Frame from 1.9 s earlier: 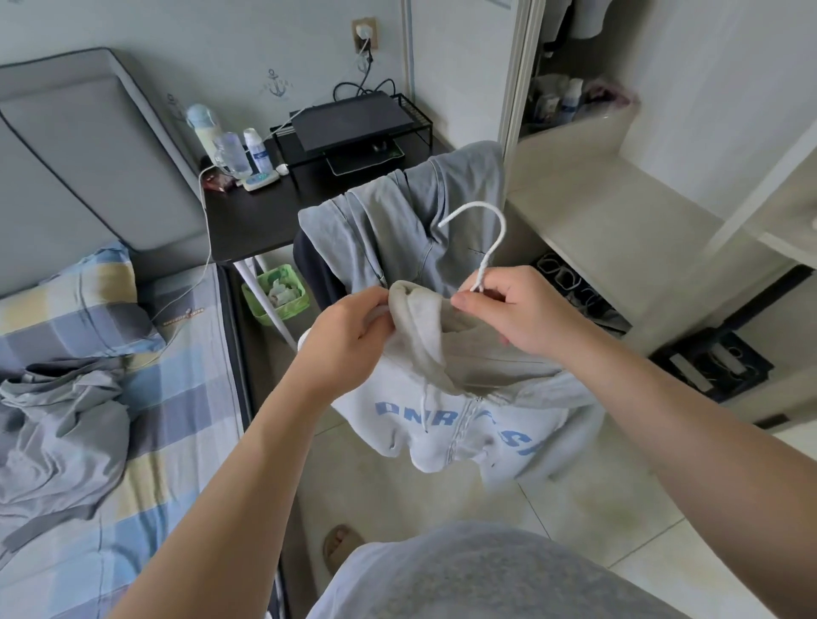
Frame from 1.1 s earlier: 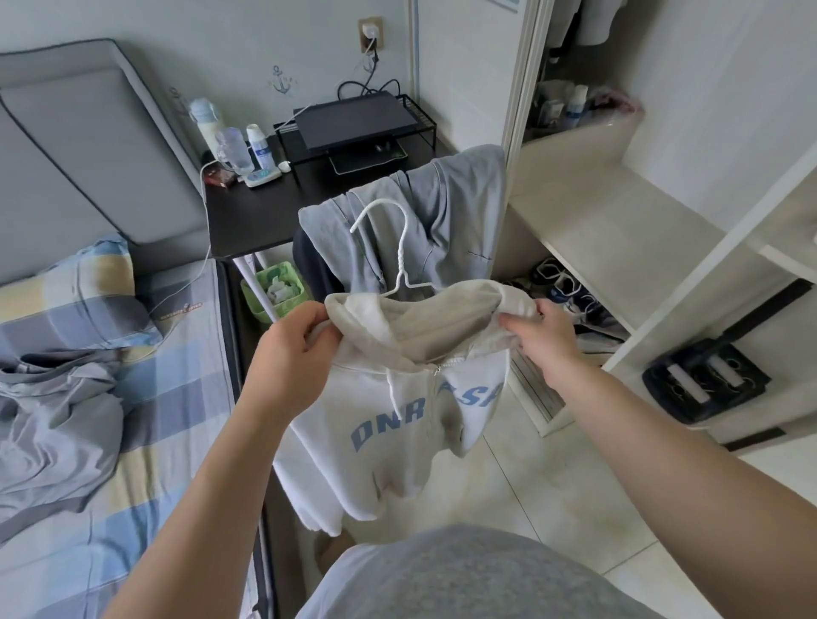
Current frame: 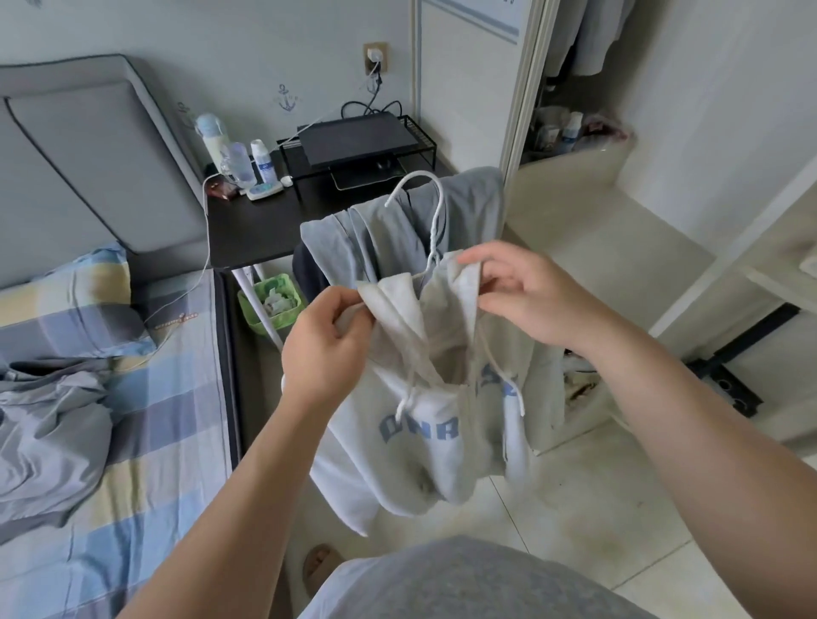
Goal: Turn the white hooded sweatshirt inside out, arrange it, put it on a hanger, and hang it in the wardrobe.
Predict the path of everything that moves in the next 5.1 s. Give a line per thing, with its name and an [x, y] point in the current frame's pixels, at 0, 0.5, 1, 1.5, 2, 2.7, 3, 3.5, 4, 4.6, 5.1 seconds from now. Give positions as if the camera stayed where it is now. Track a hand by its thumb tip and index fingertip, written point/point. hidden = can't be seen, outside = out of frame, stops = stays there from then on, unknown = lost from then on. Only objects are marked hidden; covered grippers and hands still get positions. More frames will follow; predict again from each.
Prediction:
white hooded sweatshirt with blue lettering: [431, 396] [407, 375] [391, 401] [408, 405] [407, 383] [414, 389] [421, 386] [430, 392] [461, 378] [548, 313] [625, 193]
white wire hanger: [433, 249] [392, 257] [353, 263] [343, 265] [363, 270] [394, 273] [383, 245] [447, 251] [483, 233] [642, 168] [796, 13]
left hand: [360, 312]/[374, 308] [315, 308]/[332, 310] [278, 316]/[281, 333] [287, 324]/[294, 335] [318, 318]/[323, 327] [320, 318]/[323, 331] [327, 298]/[340, 299] [375, 278]/[394, 294] [397, 214]/[394, 246] [465, 186]/[482, 201] [619, 126]/[632, 111]
right hand: [480, 301]/[453, 263] [506, 228]/[520, 248] [485, 376]/[478, 358] [557, 309]/[550, 307] [531, 325]/[542, 326] [498, 273]/[491, 284] [526, 282]/[512, 280] [532, 327]/[550, 336] [566, 319]/[596, 337] [697, 261]/[677, 274] [784, 119]/[768, 146]

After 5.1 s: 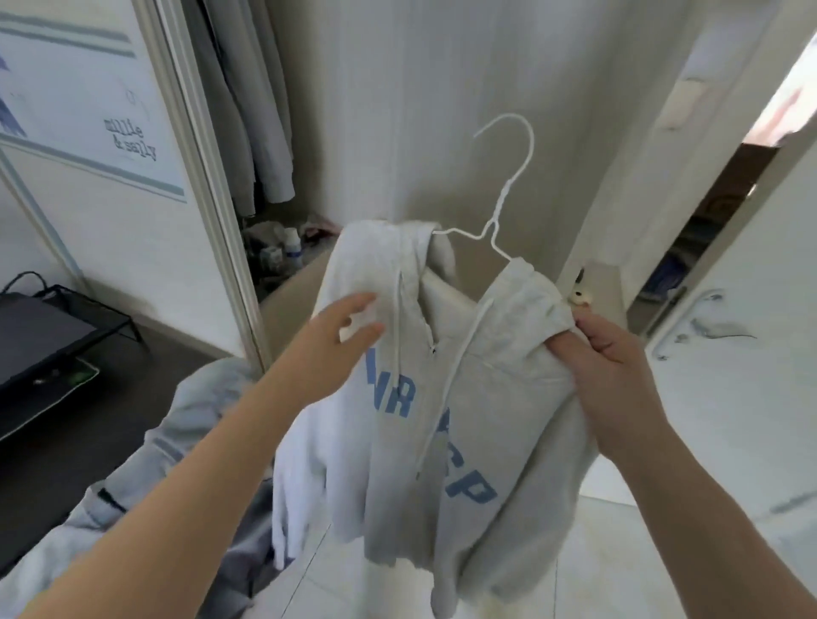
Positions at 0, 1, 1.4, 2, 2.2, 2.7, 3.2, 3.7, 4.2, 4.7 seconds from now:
white hooded sweatshirt with blue lettering: [434, 408] [336, 50] outside outside outside outside outside outside outside outside
white wire hanger: [495, 217] outside outside outside outside outside outside outside outside hidden
left hand: [380, 321]/[378, 293] [384, 103]/[361, 15] outside outside outside outside outside outside outside outside
right hand: [545, 320]/[538, 336] outside outside outside outside outside outside outside outside outside

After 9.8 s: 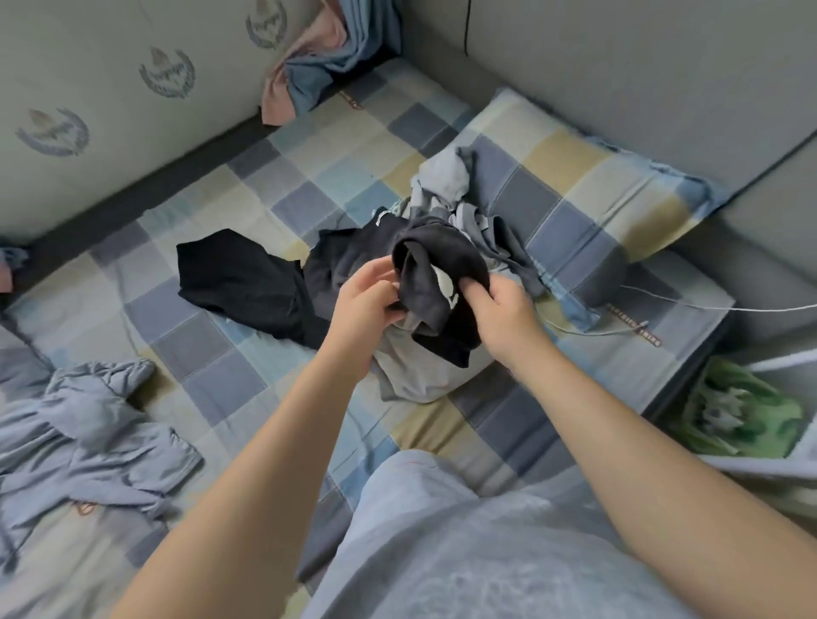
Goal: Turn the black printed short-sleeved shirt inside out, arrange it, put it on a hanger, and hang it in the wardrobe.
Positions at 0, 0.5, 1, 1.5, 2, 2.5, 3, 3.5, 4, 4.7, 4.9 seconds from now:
black printed short-sleeved shirt: [408, 274] [649, 416] outside outside hidden outside outside hidden hidden hidden hidden
left hand: [394, 291]/[410, 265] [617, 441]/[545, 392] [637, 606]/[680, 600] unknown
right hand: [462, 276]/[462, 300] [766, 332]/[672, 344] outside outside outside outside outside unknown

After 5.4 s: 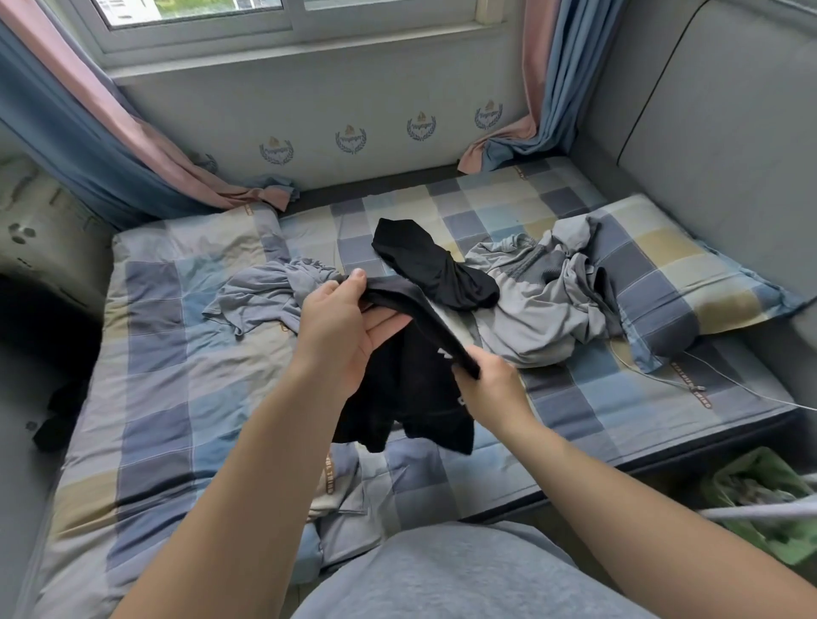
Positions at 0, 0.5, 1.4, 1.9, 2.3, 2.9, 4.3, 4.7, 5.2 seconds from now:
black printed short-sleeved shirt: [408, 376] [433, 371] [412, 399] [428, 387] [480, 376] [473, 371] [447, 374] [437, 402] [365, 442]
left hand: [361, 275]/[373, 281] [408, 312]/[417, 300] [404, 275]/[421, 283] [397, 316]/[384, 300] [442, 401]/[423, 394] [398, 365]/[396, 345] [359, 342]/[340, 343] [435, 344]/[427, 343] [389, 358]/[408, 359]
right hand: [455, 363]/[459, 377] [480, 281]/[472, 290] [428, 392]/[430, 367] [462, 329]/[455, 346] [511, 280]/[497, 278] [576, 292]/[552, 288] [513, 280]/[508, 291] [472, 354]/[482, 314] [417, 373]/[406, 314]

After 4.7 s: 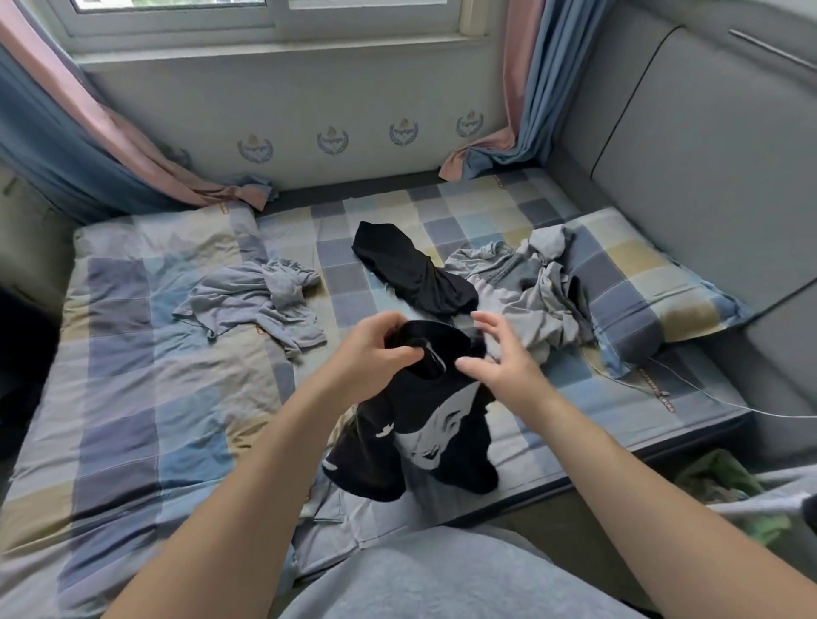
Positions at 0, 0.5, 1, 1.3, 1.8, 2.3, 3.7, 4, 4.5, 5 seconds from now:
black printed short-sleeved shirt: [421, 408] [349, 450] [388, 429] [414, 398] [523, 477] outside hidden hidden hidden hidden
left hand: [420, 350]/[412, 350] [375, 364]/[395, 366] [309, 347]/[337, 336] [313, 350]/[335, 347] [491, 428]/[481, 429] outside unknown
right hand: [456, 360]/[466, 321] [401, 379]/[391, 320] [454, 336]/[460, 339] [518, 324]/[503, 309] [684, 517]/[660, 507] outside unknown

